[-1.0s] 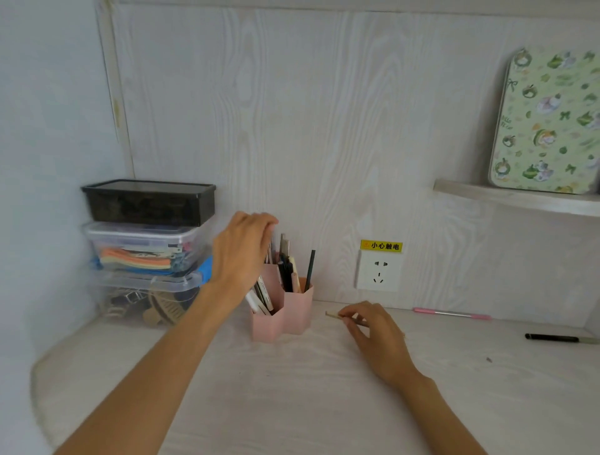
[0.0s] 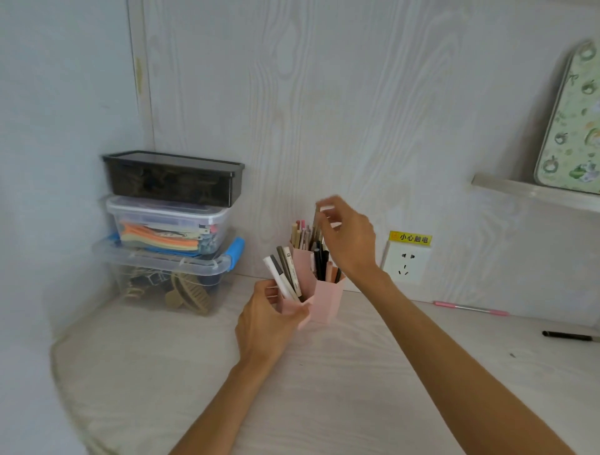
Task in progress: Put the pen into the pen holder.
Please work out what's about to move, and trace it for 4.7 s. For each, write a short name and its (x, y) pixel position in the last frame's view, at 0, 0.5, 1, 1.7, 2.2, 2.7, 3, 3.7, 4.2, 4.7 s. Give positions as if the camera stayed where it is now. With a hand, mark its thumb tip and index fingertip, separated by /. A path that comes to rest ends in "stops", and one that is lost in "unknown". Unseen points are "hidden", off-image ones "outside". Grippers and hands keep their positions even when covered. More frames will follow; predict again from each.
pink and clear pen: (471, 308) (471, 308) (471, 308) (464, 322) (377, 269) (310, 219) hidden hidden hidden hidden
black pen with silver end: (574, 336) (574, 336) (574, 336) (544, 344) (414, 336) (388, 327) (384, 326) (361, 256) (339, 260) (341, 270)
left hand: (312, 303)/(279, 281) (323, 294)/(310, 277) (435, 309)/(444, 293) (437, 312)/(438, 311) (365, 248)/(354, 223) (315, 205)/(308, 198) (322, 229)/(308, 212) (301, 301)/(280, 299) (297, 300)/(279, 297) (310, 312)/(281, 294)
right hand: (319, 212)/(315, 204) (376, 255)/(363, 251) (539, 335)/(541, 319) (508, 331)/(495, 325) (374, 333)/(368, 322) (382, 327)/(377, 313) (415, 325)/(412, 308) (387, 234)/(393, 218) (347, 233)/(352, 225) (322, 299)/(338, 274)

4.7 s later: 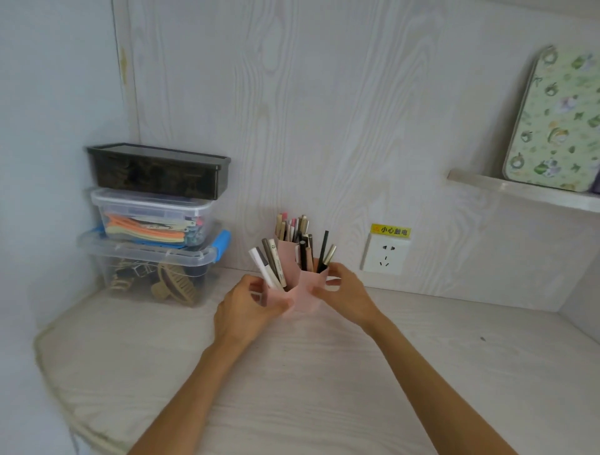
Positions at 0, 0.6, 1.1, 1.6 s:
pink pen holder: (296, 285) (468, 319) (568, 331) (580, 316)
left hand: (296, 300)/(268, 284) (457, 328)/(438, 300) (547, 330)/(540, 316) (568, 345)/(555, 300)
right hand: (308, 288)/(323, 264) (479, 319)/(500, 312) (574, 332)/(599, 322) (597, 320)/outside

